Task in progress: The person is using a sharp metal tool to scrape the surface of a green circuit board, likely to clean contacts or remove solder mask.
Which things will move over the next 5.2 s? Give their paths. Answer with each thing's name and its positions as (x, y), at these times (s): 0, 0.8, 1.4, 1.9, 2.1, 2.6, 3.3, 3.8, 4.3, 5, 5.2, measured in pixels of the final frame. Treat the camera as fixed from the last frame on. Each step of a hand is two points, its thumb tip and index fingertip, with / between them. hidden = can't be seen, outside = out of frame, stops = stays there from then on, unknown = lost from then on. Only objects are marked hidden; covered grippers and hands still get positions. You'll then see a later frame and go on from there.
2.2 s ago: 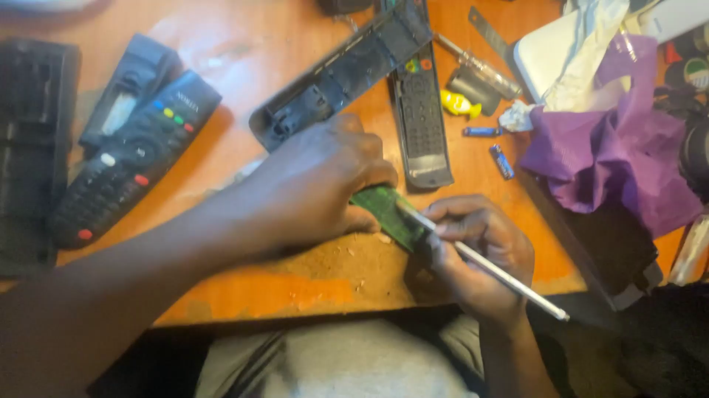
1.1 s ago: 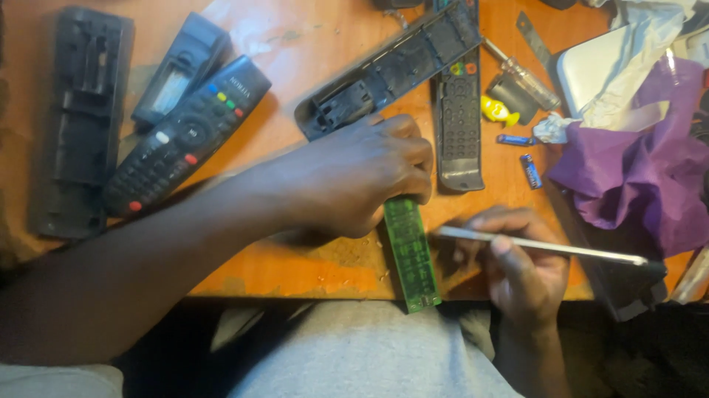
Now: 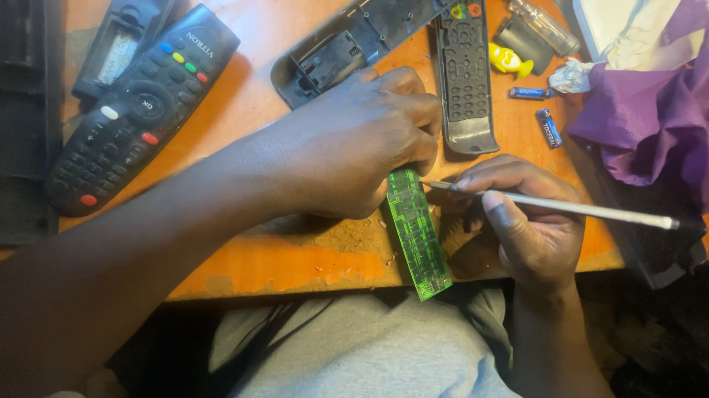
green circuit board: (417, 230) (439, 196) (438, 183) (437, 185) (436, 185) stops
silver pencil: (549, 203) (553, 261) (539, 239) (538, 226) (534, 227) (523, 236) (512, 248) (514, 248) (513, 244) (507, 254) (508, 254)
left hand: (381, 172)/(409, 175) (392, 165)/(438, 149) (419, 202)/(438, 148) (413, 202)/(430, 145) (412, 205)/(429, 152) (413, 209)/(425, 152) (409, 201)/(421, 157) (413, 204)/(422, 157) stops
right hand: (490, 194)/(469, 191) (498, 225)/(499, 203) (484, 210)/(483, 200) (489, 193)/(484, 191) (487, 191)/(479, 189) (480, 201)/(474, 195) (464, 215)/(459, 209) (466, 214)/(461, 211) (467, 209)/(462, 203) (454, 220)/(445, 217) (453, 220)/(446, 217)

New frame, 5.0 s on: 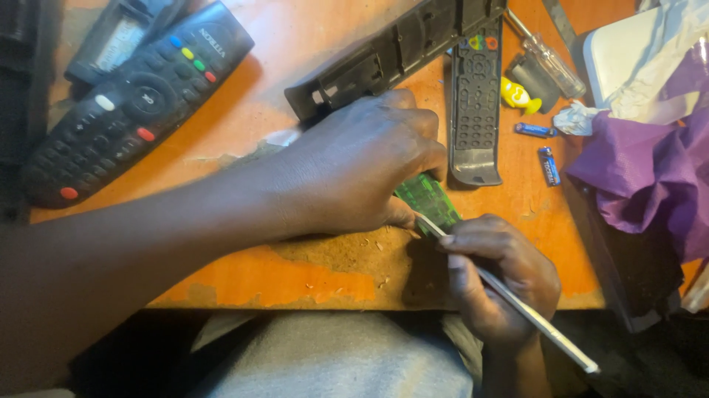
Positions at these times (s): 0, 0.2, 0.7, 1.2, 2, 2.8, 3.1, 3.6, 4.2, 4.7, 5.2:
silver pencil: (507, 293) (508, 293) (511, 287) (542, 282) (513, 283) (513, 280) (513, 284) (506, 284) (505, 283) (512, 278) (511, 278)
right hand: (457, 253)/(448, 247) (456, 252)/(449, 247) (464, 246)/(457, 240) (500, 238)/(509, 232) (470, 248)/(471, 242) (474, 243)/(473, 239) (474, 247)/(470, 240) (467, 246)/(466, 243) (468, 243)/(465, 241) (475, 242)/(474, 239) (475, 240)/(472, 240)

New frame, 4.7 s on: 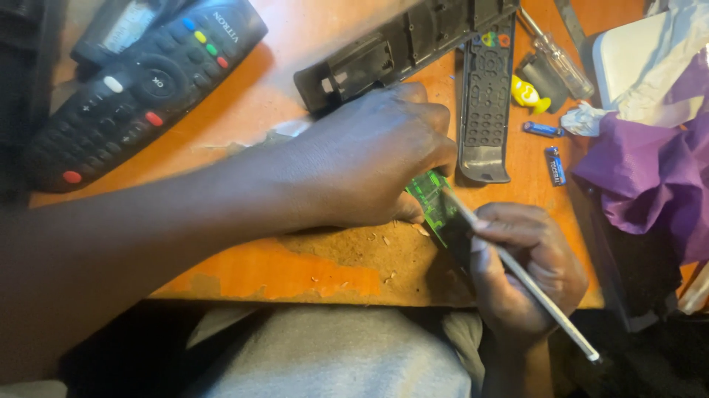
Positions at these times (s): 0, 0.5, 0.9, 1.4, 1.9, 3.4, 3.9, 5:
right hand: (483, 237)/(481, 234) (483, 235)/(479, 235) (484, 235)/(481, 233) (480, 241)/(477, 238) (485, 236)/(480, 232) (476, 245)/(479, 238) (467, 245)/(469, 242) (467, 247)/(468, 243)

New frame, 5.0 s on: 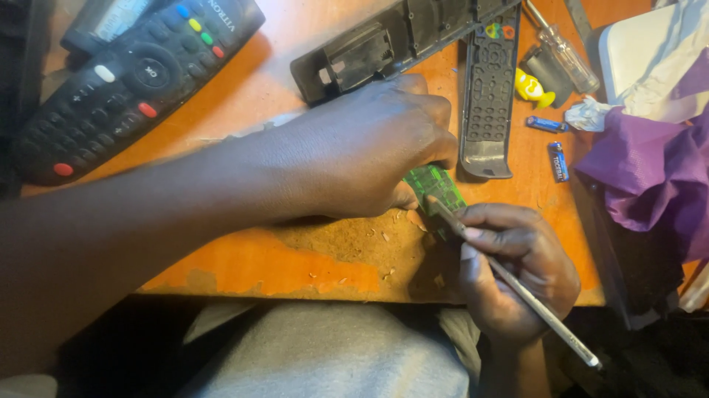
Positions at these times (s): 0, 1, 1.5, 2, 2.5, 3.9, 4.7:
green circuit board: (442, 207) (442, 205) (439, 205) (441, 205) (439, 204) (433, 249) (430, 248)
silver pencil: (513, 282) (511, 281) (509, 277) (510, 278) (515, 273) (553, 259) (540, 258)
left hand: (413, 207)/(430, 169) (413, 207)/(427, 170) (411, 208)/(420, 171) (413, 207)/(426, 173) (413, 204)/(427, 169) (401, 185)/(423, 204) (397, 192)/(431, 203)
right hand: (469, 245)/(470, 241) (469, 243)/(470, 242) (468, 243)/(469, 236) (468, 245)/(467, 240) (473, 234)/(477, 237) (494, 243)/(483, 229) (480, 239)/(466, 233)

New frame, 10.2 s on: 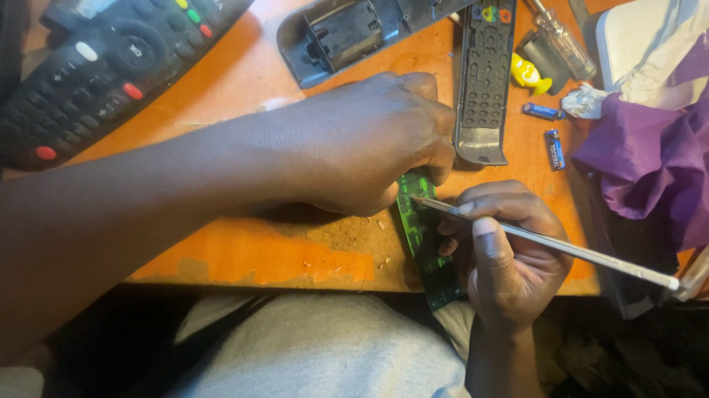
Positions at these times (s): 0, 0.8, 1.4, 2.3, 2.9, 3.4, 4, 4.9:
right hand: (483, 221)/(467, 218) (484, 219)/(470, 214) (488, 219)/(472, 213) (483, 218)/(465, 216) (501, 218)/(488, 214) (489, 219)/(475, 216) (490, 215)/(475, 211) (488, 215)/(477, 211)

